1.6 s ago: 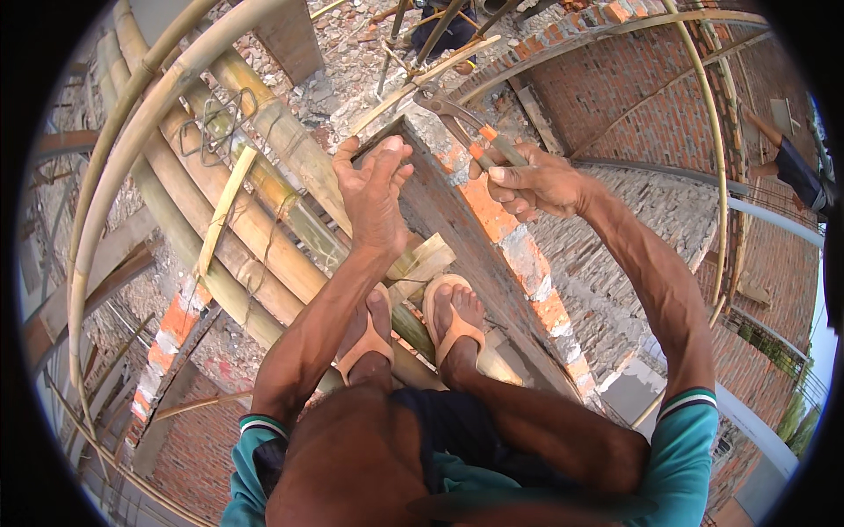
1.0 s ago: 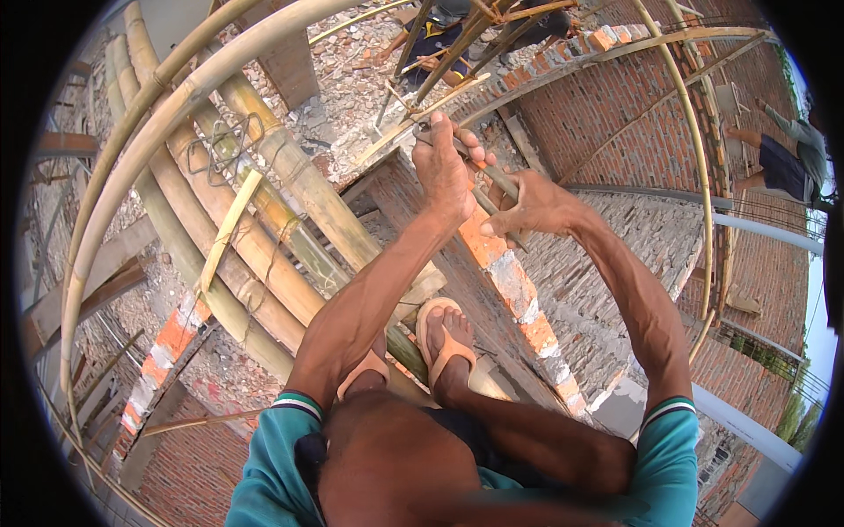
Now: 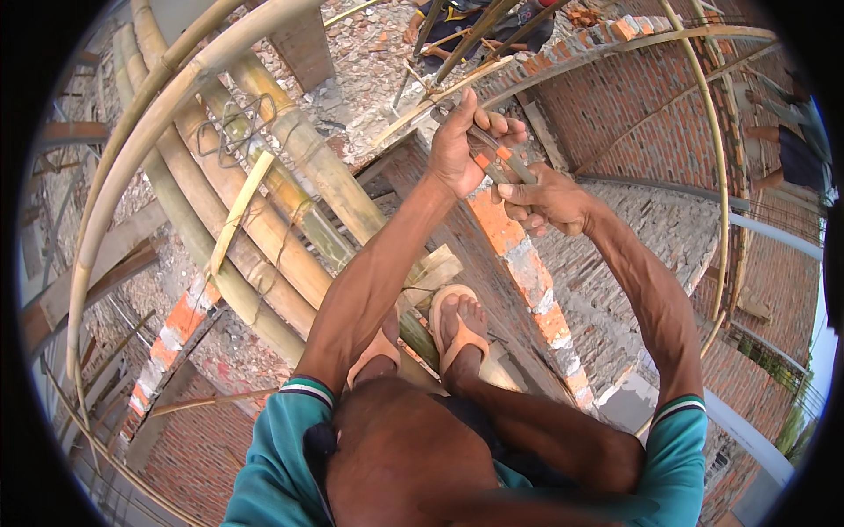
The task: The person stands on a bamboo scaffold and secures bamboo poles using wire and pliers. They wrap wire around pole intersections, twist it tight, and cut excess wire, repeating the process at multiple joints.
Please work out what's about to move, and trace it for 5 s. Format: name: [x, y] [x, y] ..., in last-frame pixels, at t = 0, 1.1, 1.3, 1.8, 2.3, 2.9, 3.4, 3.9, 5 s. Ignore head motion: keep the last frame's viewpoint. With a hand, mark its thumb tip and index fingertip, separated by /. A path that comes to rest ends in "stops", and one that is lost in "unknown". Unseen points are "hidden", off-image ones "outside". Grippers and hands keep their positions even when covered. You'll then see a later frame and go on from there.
metal pliers with orange-banded handles: [485, 149] [488, 153] [480, 157] [480, 198] [469, 222] [502, 219] [511, 227] stops
thin piece of tie wire: hidden hidden hidden hidden hidden hidden [461, 180] [456, 192] [478, 178]
left hand: [465, 89]/[480, 124] [469, 95]/[478, 130] [478, 110]/[484, 135] [463, 150]/[474, 157] [461, 188]/[470, 197] [392, 158]/[415, 160] [444, 179]/[449, 177] [432, 166]/[444, 160] [426, 126]/[433, 125]
right hand: [498, 195]/[508, 205] [504, 202]/[519, 187] [489, 207]/[503, 204] [482, 236]/[477, 251] [470, 262]/[469, 271] [508, 245]/[519, 219] [459, 233]/[464, 206] [464, 210]/[448, 213] [502, 209]/[489, 196]

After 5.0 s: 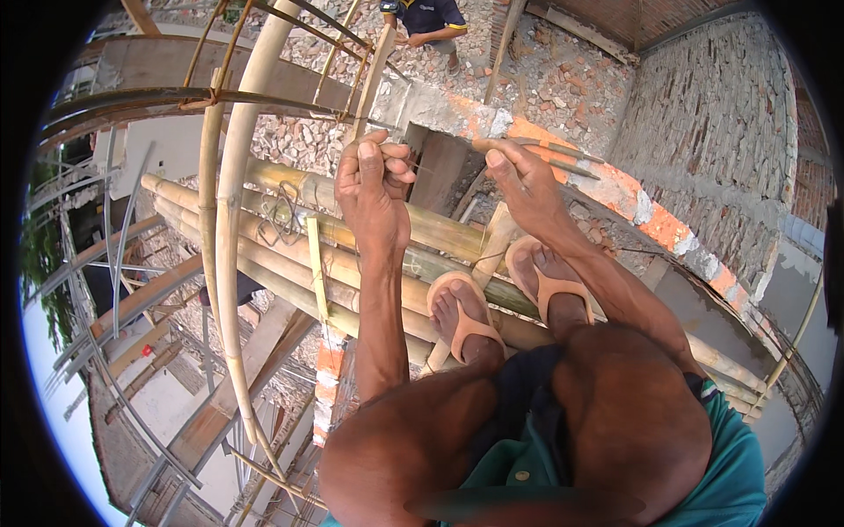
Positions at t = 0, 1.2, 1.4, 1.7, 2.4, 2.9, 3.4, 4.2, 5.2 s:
thin piece of tie wire: [446, 142] [392, 47] [388, 63] [388, 62] [392, 67] [387, 70] [387, 60] [392, 60] [385, 59]
left hand: [361, 143]/[374, 133] [390, 80]/[387, 77] [391, 74]/[396, 78] [397, 72]/[400, 72] [390, 74]/[400, 58] [318, 123]/[316, 114] [362, 152]/[364, 140] [371, 77]/[358, 85] [371, 80]/[363, 77]
right hand: [490, 153]/[478, 146] [406, 11]/[415, 15] [390, 24]/[397, 26] [401, 47]/[401, 46] [414, 67]/[395, 55] [411, 64]/[399, 56] [404, 66]/[407, 63] [405, 76]/[394, 57] [392, 73]/[396, 64]

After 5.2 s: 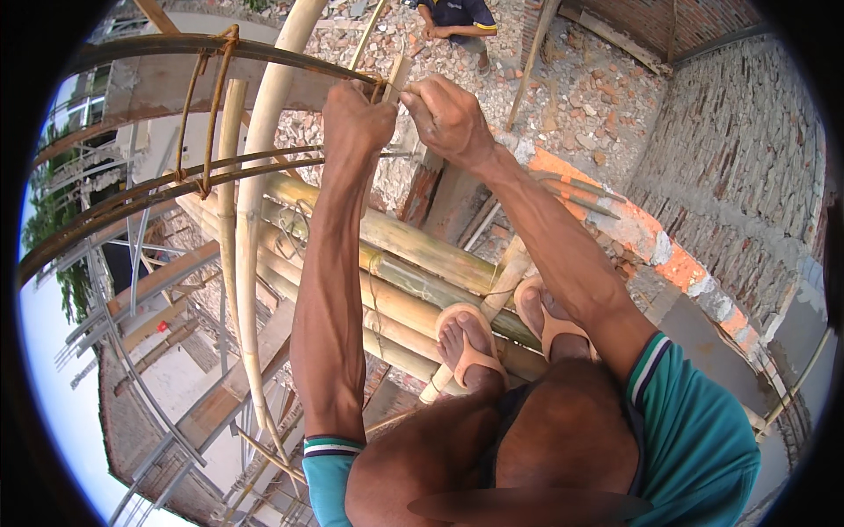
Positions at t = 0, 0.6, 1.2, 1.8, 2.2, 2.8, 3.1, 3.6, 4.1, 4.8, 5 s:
metal pliers with orange-banded handles: [574, 192] [574, 192] [574, 192] [563, 187] [555, 183] [562, 183] [534, 137] [476, 92] [475, 86] [471, 79] [476, 66]
thin piece of tie wire: [398, 92] [398, 89] [398, 92] [399, 97] [398, 82] [398, 82] [398, 82] [398, 82] [405, 85] [404, 84] [413, 78]
left hand: [387, 108]/[379, 102] [386, 106]/[379, 99] [387, 104]/[378, 102] [390, 103]/[379, 99] [388, 99]/[379, 94] [370, 183]/[354, 177] [388, 152]/[383, 160] stops
right hand: [408, 102]/[412, 93] [411, 85]/[421, 96] [416, 101]/[409, 83] [412, 87]/[410, 97] [537, 179]/[552, 148] [567, 192]/[573, 163] [531, 142]/[526, 142] [496, 104]/[473, 70] [497, 102]/[482, 76] [531, 87]/[489, 50] [523, 55]/[482, 31]

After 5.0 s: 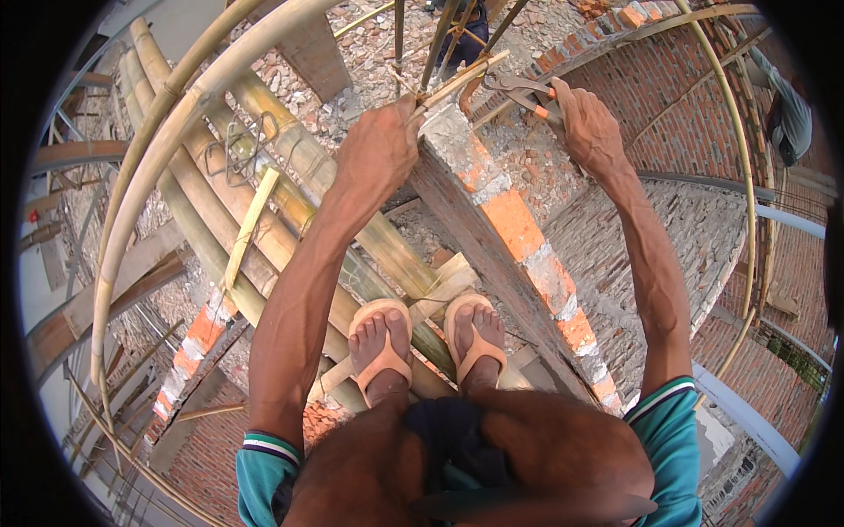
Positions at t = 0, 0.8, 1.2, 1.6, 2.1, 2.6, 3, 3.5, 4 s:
metal pliers with orange-banded handles: [538, 100] [512, 137] [541, 105] [541, 97] [496, 132] [526, 122] [544, 87] [519, 124] [506, 135]
left hand: [419, 120]/[405, 119] [513, 165]/[489, 142] [517, 77]/[533, 87] [523, 70]/[539, 78] [515, 84]/[523, 112] [524, 73]/[532, 100] [471, 119]/[455, 130] [436, 117]/[433, 126] [526, 92]/[529, 118]
right hand: [561, 114]/[555, 80] [504, 199]/[500, 176] [579, 155]/[595, 134] [576, 126]/[580, 108] [501, 191]/[503, 200] [546, 175]/[563, 156] [589, 99]/[595, 90] [523, 167]/[535, 171] [509, 194]/[514, 193]

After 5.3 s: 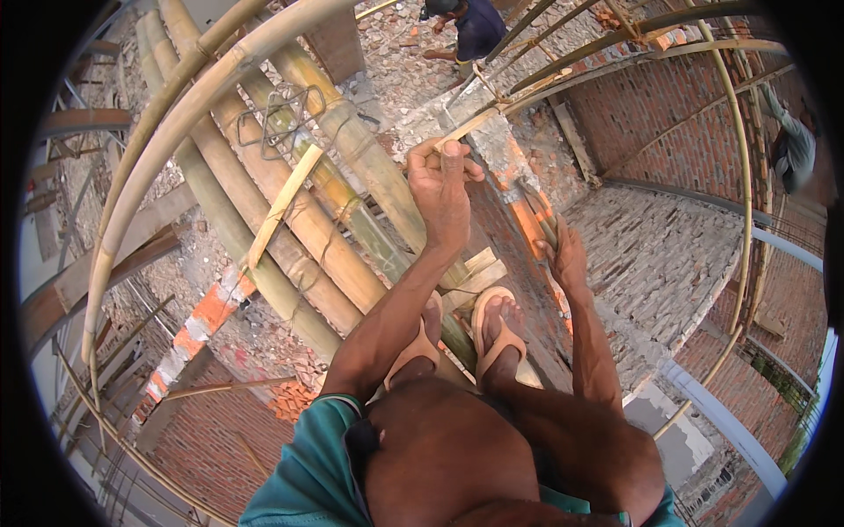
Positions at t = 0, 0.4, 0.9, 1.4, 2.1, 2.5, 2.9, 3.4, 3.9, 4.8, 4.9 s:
thin piece of tie wire: hidden hidden hidden hidden [336, 210] [421, 256] [407, 279] [452, 316] [456, 324] [500, 325] [483, 331]
left hand: [451, 146]/[445, 139] [460, 147]/[446, 137] [297, 212]/[286, 204] [339, 181]/[328, 175] [344, 199]/[333, 195] [398, 267]/[392, 261] [375, 286]/[375, 278] [413, 331]/[423, 318] [395, 326]/[413, 316] [307, 209]/[300, 192] [285, 194]/[270, 179]
right hand: [544, 242]/[560, 216] [539, 242]/[556, 219] [538, 239]/[555, 218] [518, 233]/[533, 210] [507, 243]/[517, 221] [463, 269]/[446, 251] [477, 286]/[465, 274] [469, 329]/[461, 325] [481, 332]/[474, 331] [501, 328]/[493, 327] [490, 336]/[480, 334]

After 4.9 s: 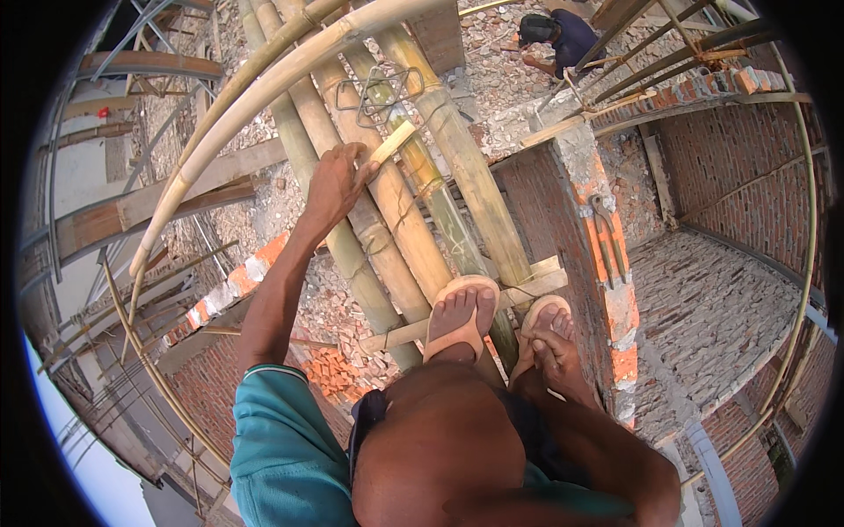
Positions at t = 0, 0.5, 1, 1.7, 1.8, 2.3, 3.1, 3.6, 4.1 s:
metal pliers with orange-banded handles: [605, 237] [605, 237] [605, 237] [598, 201] [592, 177] [637, 189] hidden hidden hidden
short flat bamboo strip: [367, 170] [361, 168] [336, 158] [388, 213] [397, 219] [308, 148] hidden hidden hidden
thin piece of tie wire: [531, 336] [550, 321] [632, 269] [563, 192] [561, 175] [627, 273] hidden hidden hidden
left hand: [373, 161]/[361, 145] [367, 166]/[356, 155] [344, 156]/[330, 152] [398, 212]/[384, 191] [407, 217]/[394, 195] [370, 158]/[367, 122] unknown
right hand: [537, 342]/[528, 338] [554, 325]/[548, 317] [639, 270]/[637, 264] [589, 222]/[608, 217] [582, 203]/[601, 200] [647, 292]/[640, 287] unknown

